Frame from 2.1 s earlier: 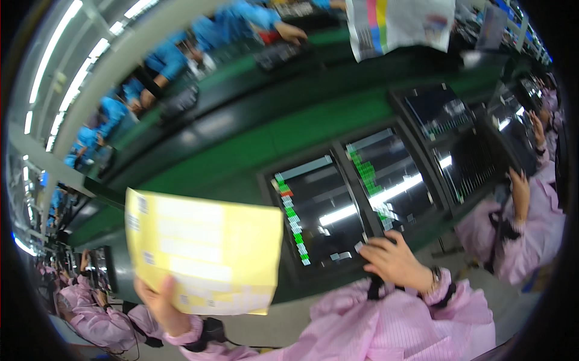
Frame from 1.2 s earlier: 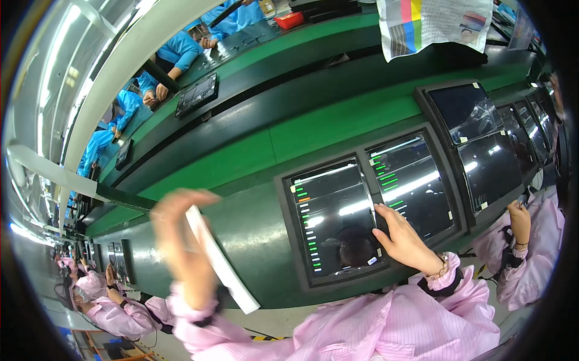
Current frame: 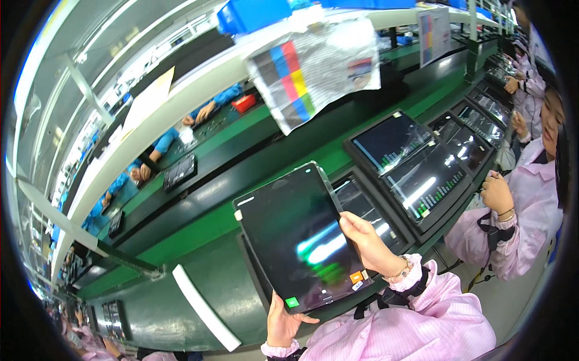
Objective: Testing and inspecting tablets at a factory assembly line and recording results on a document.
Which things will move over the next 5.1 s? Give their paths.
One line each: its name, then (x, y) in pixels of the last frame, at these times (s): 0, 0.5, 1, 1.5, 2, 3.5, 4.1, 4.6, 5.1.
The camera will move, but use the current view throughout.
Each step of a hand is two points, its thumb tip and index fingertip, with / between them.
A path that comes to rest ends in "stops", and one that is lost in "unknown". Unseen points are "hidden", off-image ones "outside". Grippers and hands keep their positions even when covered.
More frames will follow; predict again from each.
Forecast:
black tablet: (300, 239) (338, 225) (322, 134) (317, 121) (315, 119) (331, 141) (330, 140) (334, 138) (337, 139)
left hand: (273, 299)/(288, 283) (313, 287)/(318, 269) (308, 200)/(283, 180) (325, 194)/(282, 163) (325, 194)/(281, 162) (338, 237)/(284, 199) (338, 235)/(288, 197) (330, 228)/(285, 187) (369, 222)/(345, 192)
right hand: (342, 222)/(331, 224) (382, 203)/(367, 208) (383, 110)/(362, 120) (369, 97)/(353, 109) (368, 95)/(346, 103) (403, 117)/(376, 130) (396, 119)/(370, 127) stops

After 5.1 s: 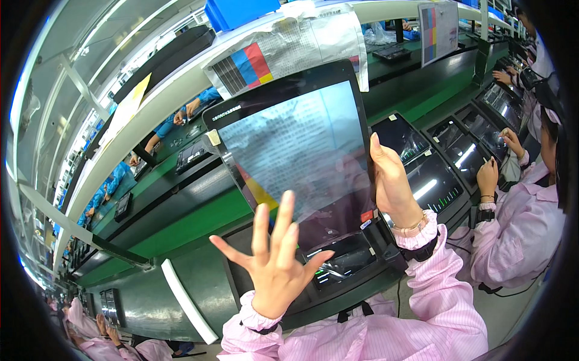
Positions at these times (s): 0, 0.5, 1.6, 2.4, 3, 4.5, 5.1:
black tablet: (297, 158) (291, 162) (278, 221) (251, 258) (228, 263) stops
black tablet: (344, 258) (344, 258) (344, 258) (344, 258) (344, 258) (344, 258) (284, 243)
white foam strip: (186, 303) (186, 303) (186, 303) (186, 303) (251, 255) (267, 251) (267, 251)
left hand: (329, 248)/(296, 221) (297, 257)/(280, 239) (279, 262)/(258, 234) (214, 308)/(197, 297) (274, 298)/(267, 280) (244, 309)/(228, 296) (242, 308)/(224, 294)
right hand: (376, 139)/(344, 144) (377, 134)/(346, 148) (365, 184)/(338, 188) (284, 229)/(276, 234) (362, 241)/(358, 232) (360, 238)/(362, 236) (347, 228)/(350, 226)

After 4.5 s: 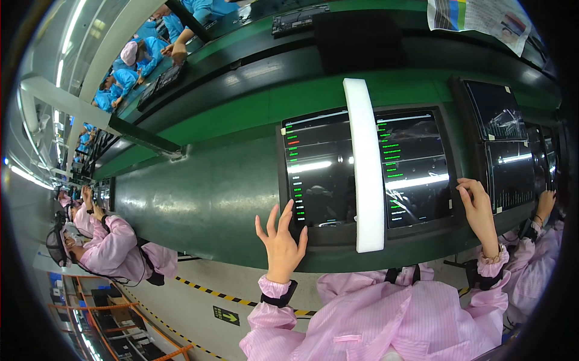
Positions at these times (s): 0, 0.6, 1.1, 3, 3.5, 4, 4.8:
black tablet: (414, 169) (415, 169) (431, 158) (421, 176) (410, 172) (452, 63) (456, 42)
left hand: (304, 232)/(292, 212) (301, 230)/(285, 208) (367, 248)/(351, 210) (370, 240)/(373, 212) (356, 234)/(365, 209) (453, 142)/(418, 81) (468, 140)/(432, 52)
right hand: (464, 191)/(464, 190) (457, 174)/(452, 172) (481, 174)/(477, 194) (516, 164)/(517, 130) (490, 166)/(484, 151) (532, 99)/(513, 89) (534, 69)/(515, 57)

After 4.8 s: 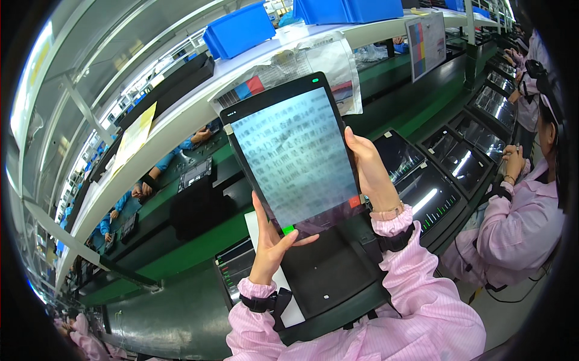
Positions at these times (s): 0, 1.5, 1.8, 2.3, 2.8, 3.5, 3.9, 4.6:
black tablet: (291, 158) (299, 204) (303, 201) (304, 186) (296, 188) (290, 190) (291, 190) (289, 223)
left hand: (298, 237)/(254, 195) (281, 224)/(264, 199) (296, 234)/(267, 202) (302, 284)/(277, 251) (313, 284)/(299, 262) (310, 284)/(299, 264) (309, 284)/(299, 266) (285, 269)/(264, 239)
right hand: (350, 131)/(329, 139) (363, 173)/(338, 178) (374, 177)/(350, 182) (374, 171)/(354, 196) (379, 170)/(349, 181) (374, 170)/(344, 177) (376, 169)/(347, 177) (362, 194)/(341, 181)

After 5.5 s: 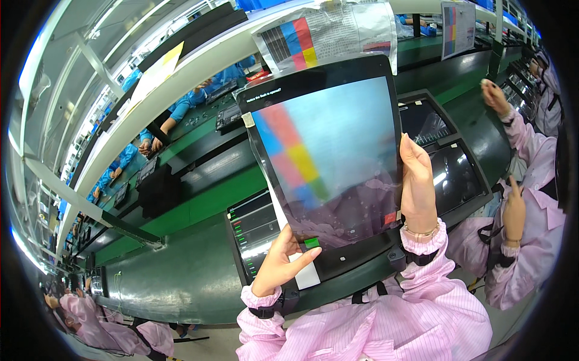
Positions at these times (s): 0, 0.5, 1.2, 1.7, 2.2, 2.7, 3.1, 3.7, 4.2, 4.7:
black tablet: (324, 155) (312, 191) (317, 203) (314, 214) (334, 199) (323, 205) stops
white foam strip: (281, 219) (281, 219) (281, 219) (281, 219) (284, 220) (265, 218) (288, 209) (353, 187) (368, 181) (356, 188)
left hand: (318, 253)/(308, 221) (284, 231)/(279, 208) (280, 226)/(282, 218) (291, 238)/(282, 220) (312, 265)/(294, 247) (296, 271)/(273, 253) (320, 265)/(295, 246) (330, 270)/(320, 252) (326, 270)/(322, 260) (325, 271)/(323, 261)
right hand: (408, 138)/(383, 137) (379, 171)/(359, 175) (364, 180)/(354, 187) (362, 191)/(350, 198) (360, 174)/(348, 178) (324, 209)/(320, 194) (323, 233)/(322, 209) (373, 207)/(371, 190) (386, 203)/(387, 188) (376, 210)/(375, 193)

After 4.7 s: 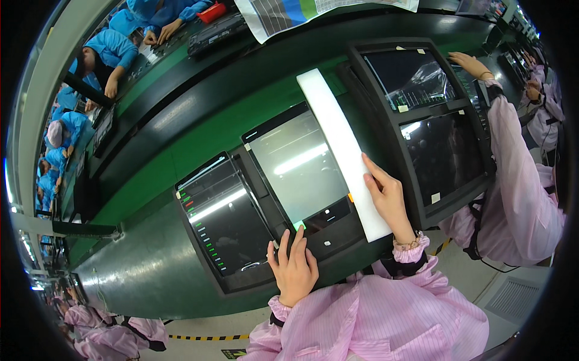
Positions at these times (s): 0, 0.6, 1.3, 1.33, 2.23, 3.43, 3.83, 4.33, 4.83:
black tablet: (223, 217) (223, 217) (223, 217) (223, 217) (223, 217) (223, 217) (132, 192) (119, 209) (119, 209)
black tablet: (299, 167) (299, 167) (299, 167) (299, 167) (299, 167) (299, 167) (175, 148) (158, 169) (158, 169)
white foam strip: (346, 153) (351, 157) (350, 162) (350, 162) (348, 164) (345, 160) (219, 175) (186, 270) (197, 284)
black foam tray: (262, 197) (262, 197) (262, 197) (262, 197) (262, 197) (262, 197) (156, 175) (142, 183) (142, 183)
left hand: (306, 255)/(304, 245) (311, 251)/(294, 238) (307, 241)/(287, 230) (307, 240)/(286, 229) (301, 251)/(290, 244) (325, 268)/(316, 239) (197, 208)/(186, 187) (113, 216)/(93, 210) (424, 214)/(405, 194)
right hand: (369, 180)/(367, 158) (370, 175)/(369, 156) (366, 178)/(367, 159) (366, 179)/(366, 159) (366, 180)/(366, 159) (369, 172)/(365, 157) (244, 178)/(236, 157) (200, 284)/(194, 262) (481, 159)/(487, 155)

